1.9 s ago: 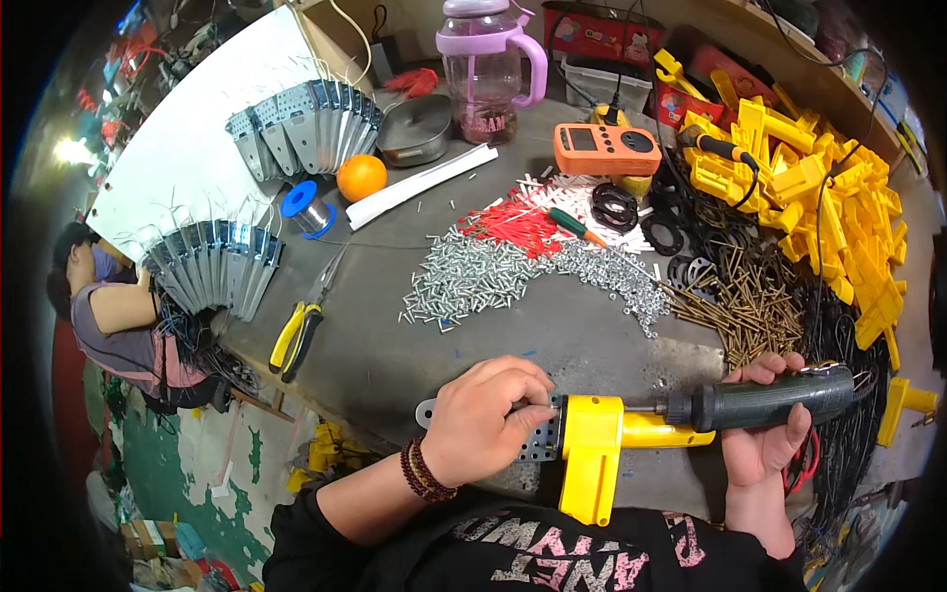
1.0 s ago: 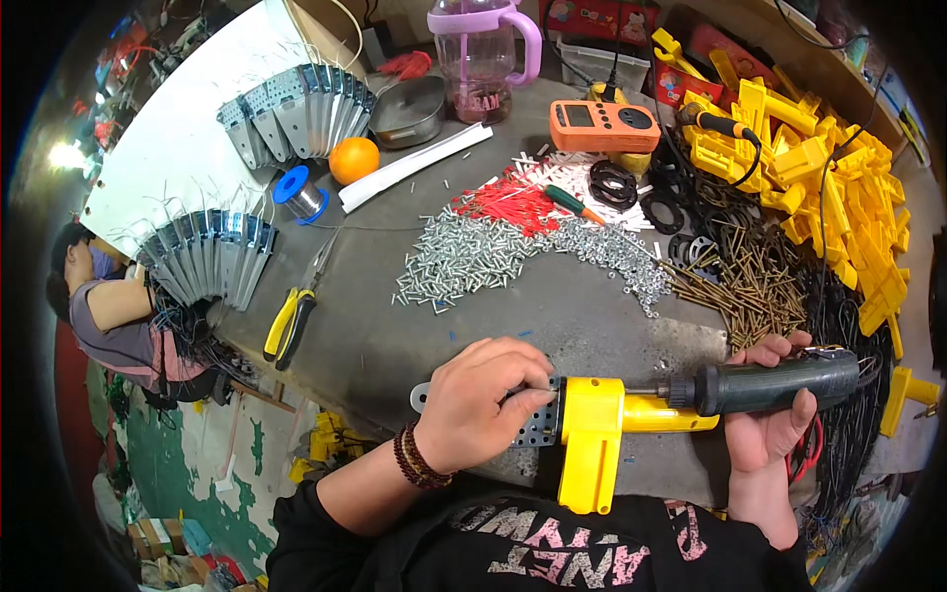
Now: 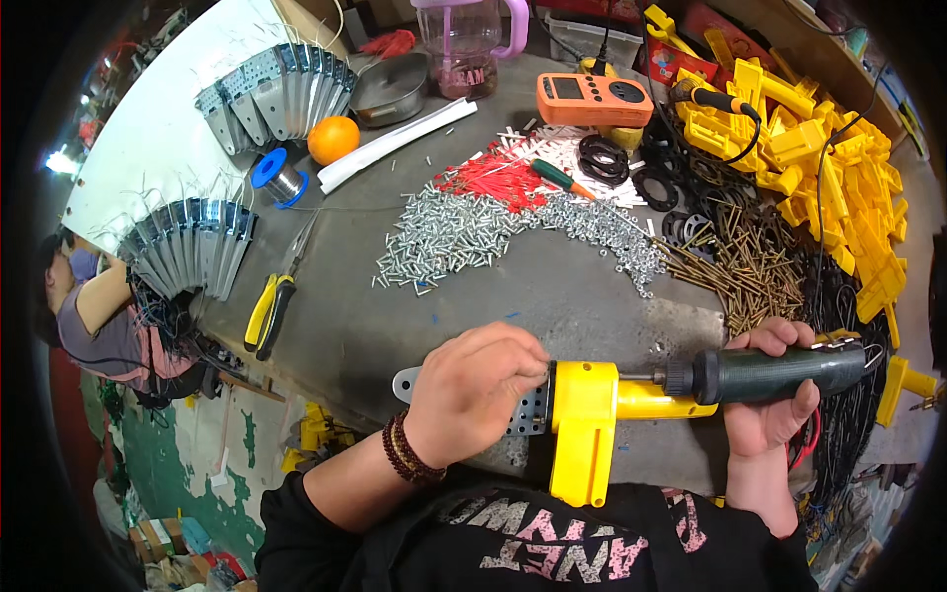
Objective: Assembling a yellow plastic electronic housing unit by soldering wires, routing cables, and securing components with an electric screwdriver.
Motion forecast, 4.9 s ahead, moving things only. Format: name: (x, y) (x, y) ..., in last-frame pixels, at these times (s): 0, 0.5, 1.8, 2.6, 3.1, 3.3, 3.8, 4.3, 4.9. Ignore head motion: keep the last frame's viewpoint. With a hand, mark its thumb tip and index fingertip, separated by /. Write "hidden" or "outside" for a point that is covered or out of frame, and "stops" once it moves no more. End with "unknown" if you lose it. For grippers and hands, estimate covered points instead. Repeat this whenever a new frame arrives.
dark electric screwdriver: (769, 371) (860, 284) stops
yellow welder with power cord: (583, 407) (584, 403) (374, 258) stops
perforated metal heating plate: hidden hidden (206, 259) (394, 328) (445, 396) (470, 405) (500, 413) (546, 421) (559, 425)
yellow plastic housing: hidden hidden hidden hidden hidden hidden hidden (730, 152) (752, 162)
black ring gasket: hidden hidden hidden (693, 243) (679, 381) (650, 390) (572, 412) stops
left hand: (531, 377)/(532, 372) (511, 434)/(518, 368) (352, 325)/(304, 254) (375, 370)/(355, 355) (581, 390)/(572, 382) (601, 406)/(596, 397) (578, 441)/(589, 374) (572, 448)/(587, 387) (573, 451)/(596, 380)
right hand: (810, 399)/(813, 326) (901, 294)/(910, 272) (644, 86)/(655, 64) (719, 265)/(716, 253) (704, 395)/(697, 378) (649, 422)/(666, 351) (674, 355)/(671, 354) (706, 111)/(707, 88) (856, 82)/(846, 72)

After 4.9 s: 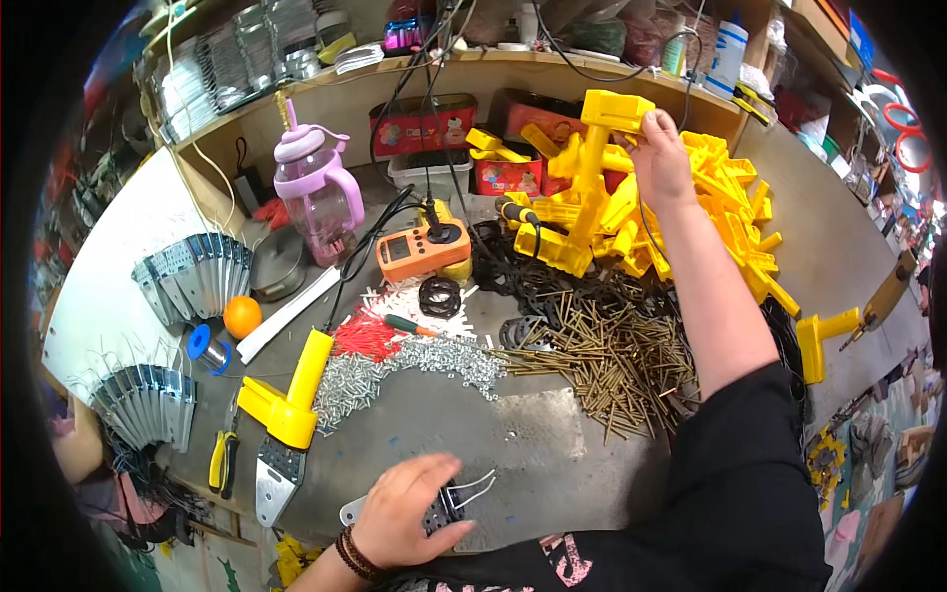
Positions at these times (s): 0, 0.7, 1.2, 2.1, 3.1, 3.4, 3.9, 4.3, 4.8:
yellow plastic housing: (604, 133) (371, 485) (396, 489) (392, 495) (395, 500) (395, 519) (395, 507) (483, 477) (482, 479)
yellow plastic housing: (562, 246) (545, 265) stops
long brass screws: hidden hidden (594, 347) (441, 506) (395, 527) (407, 533) hidden hidden hidden
left hand: (465, 526)/(457, 471) (340, 486)/(337, 453) (357, 495)/(362, 464) (358, 498)/(365, 463) (398, 536)/(376, 494) (424, 545)/(397, 531) (406, 524)/(402, 466) (451, 533)/(424, 448) (476, 531)/(447, 470)
right hand: (640, 116)/(629, 112) (587, 377)/(585, 366) (595, 346)/(595, 339) (481, 501)/(458, 489) (437, 557)/(392, 531) (419, 539)/(408, 520) (491, 521)/(444, 502) (561, 495)/(523, 475) (548, 492)/(519, 469)

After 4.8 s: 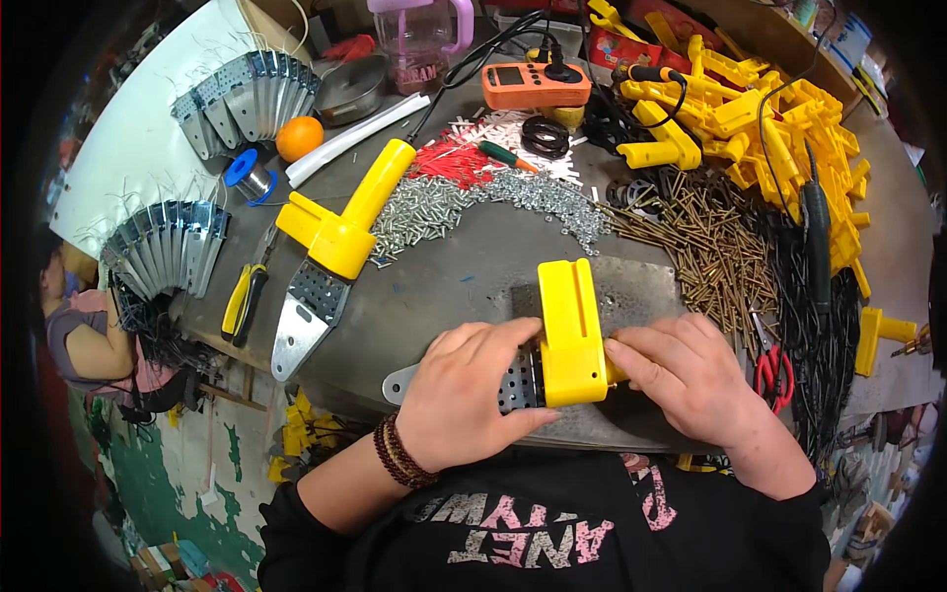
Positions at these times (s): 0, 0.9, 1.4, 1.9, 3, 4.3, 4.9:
dark electric screwdriver: (817, 240) (816, 218) (900, 254) (787, 393) (761, 387) (745, 389) (744, 388)
perforated metal heating plate: (503, 382) (438, 371) (432, 379) (428, 386) (463, 388) (490, 385) (489, 384)
yellow plastic housing: (574, 348) (605, 368) (598, 370) (591, 373) (574, 369) stops
left hand: (543, 415)/(535, 328) (598, 404)/(597, 351) unknown
right hand: (640, 383)/(621, 344) (807, 262)/(826, 231) (867, 267)/(875, 223) (831, 394)/(820, 328) (782, 403)/(773, 333) (782, 411)/(785, 341) (779, 411)/(783, 343)

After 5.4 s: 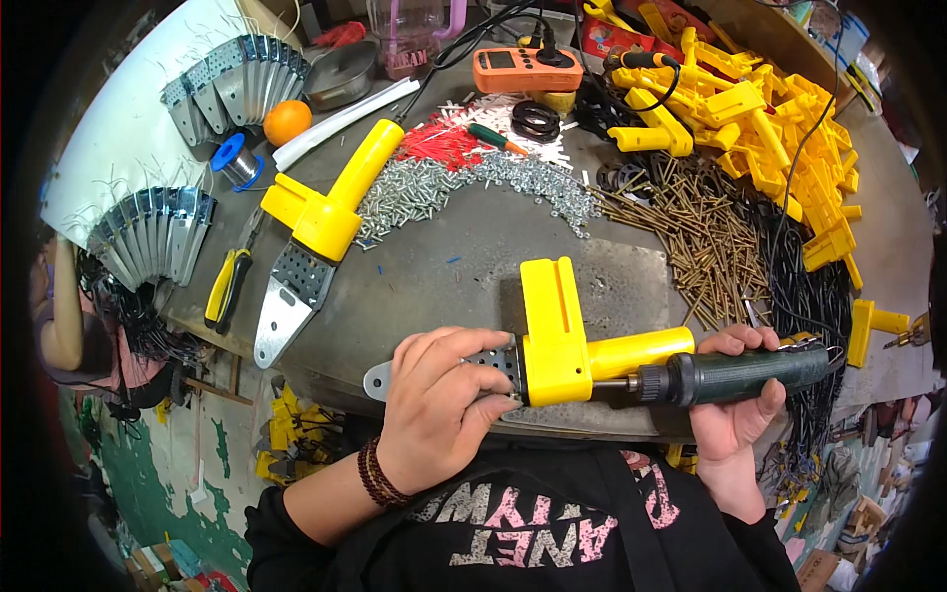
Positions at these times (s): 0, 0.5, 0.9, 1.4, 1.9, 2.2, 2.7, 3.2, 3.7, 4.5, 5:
dark electric screwdriver: (740, 373) (739, 377) (742, 381) (740, 378) (741, 377) (738, 376) (738, 380) (781, 431) (773, 352) (746, 325) (749, 328)
yellow and black pliers: (231, 278) (231, 278) (231, 278) (231, 278) (171, 274) (143, 271) (430, 277) (223, 272) (210, 267) stops
left hand: (502, 407)/(495, 391) (513, 409)/(501, 393) (512, 404)/(496, 399) (422, 355)/(401, 335) (155, 263)/(151, 258) (110, 251)/(140, 199) (537, 277)/(461, 146) (166, 240)/(148, 204) (321, 306)/(292, 259) (533, 274)/(532, 225) (511, 253)/(513, 247)
right hand: (776, 397)/(775, 343) (775, 405)/(775, 353) (777, 413)/(779, 350) (784, 408)/(783, 325) (783, 401)/(781, 322) (781, 401)/(779, 328) (776, 406)/(773, 344) (795, 504)/(823, 420) (841, 356)/(822, 296) (791, 327)/(775, 265) (798, 343)/(780, 271)

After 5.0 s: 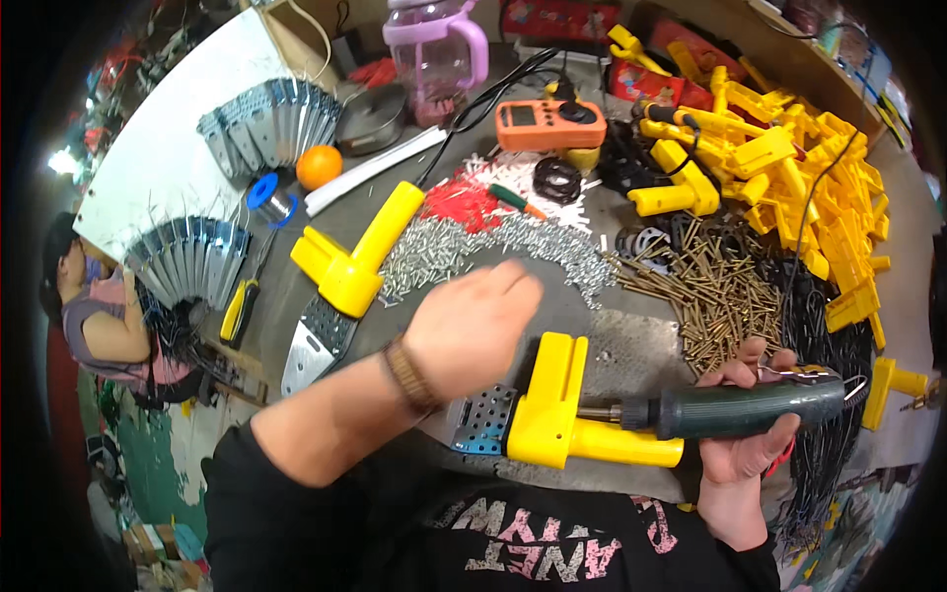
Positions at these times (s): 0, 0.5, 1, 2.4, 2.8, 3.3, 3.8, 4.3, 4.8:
dark electric screwdriver: (743, 407) (734, 404) (737, 404) (726, 399) (721, 399) (716, 404) (792, 409) (815, 331) (815, 331)
yellow welder with power cord: (348, 283) (348, 283) (348, 283) (348, 283) (348, 283) (348, 283) (348, 283) (342, 289) (271, 416)
perforated metal heating plate: (476, 420) (486, 432) (484, 433) (460, 427) (460, 427) (460, 427) (460, 427) (460, 427) (491, 383)
yellow plastic housing: (550, 419) (550, 419) (550, 419) (550, 419) (550, 419) (550, 419) (550, 419) (550, 419) (583, 419)
yellow and black pliers: (243, 302) (243, 302) (243, 302) (193, 321) (336, 313) (405, 272) (175, 309) (226, 313) (226, 313)
left hand: (513, 322)/(515, 316) (490, 420)/(486, 412) (492, 417)/(493, 402) (182, 296)/(187, 293) (305, 301)/(349, 209) (461, 260)/(458, 197) (144, 294)/(148, 285) (355, 326)/(320, 267) outside
right hand: (791, 427)/(785, 346) (795, 417)/(793, 350) (787, 415)/(790, 353) (779, 403)/(778, 336) (779, 410)/(780, 338) (767, 419)/(771, 370) (855, 431)/(853, 376) (835, 340)/(858, 304) (639, 435)/(633, 419)

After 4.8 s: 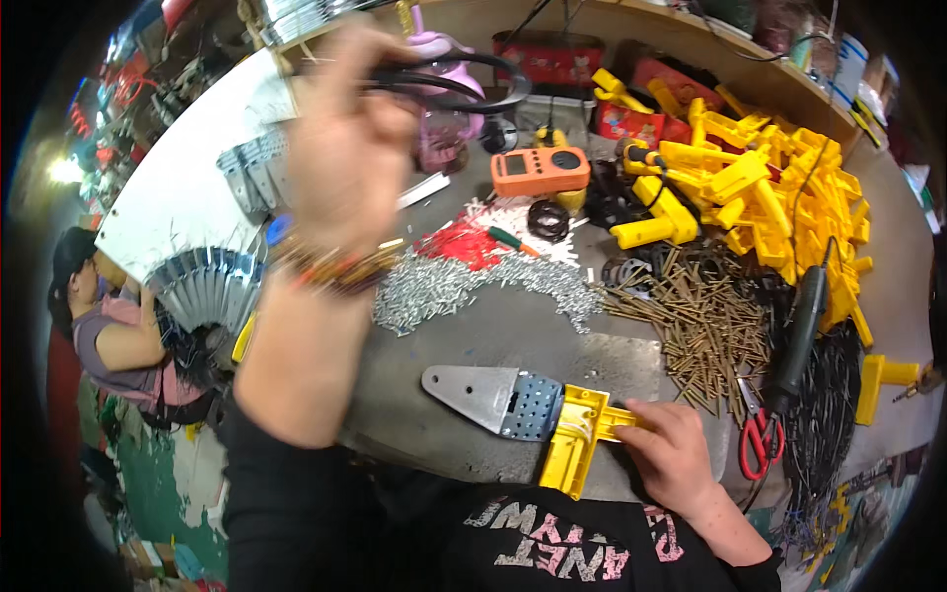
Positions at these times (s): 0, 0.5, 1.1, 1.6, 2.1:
yellow welder with power cord: (287, 434) (255, 498) hidden hidden hidden
perforated metal heating plate: (500, 400) (463, 422) (463, 422) (463, 422) hidden
yellow plastic housing: (582, 429) (547, 445) stops
white sticker sheet: (422, 189) (422, 189) (422, 189) (447, 283) (486, 403)
left hand: (342, 49)/(383, 46) (161, 441)/(174, 460) (310, 349)/(303, 336) (349, 288)/(356, 302) (451, 445)/(475, 387)
right hand: (635, 447)/(628, 431) (654, 430)/(658, 408) (635, 441)/(648, 407) (627, 455)/(640, 422) (581, 461)/(583, 435)

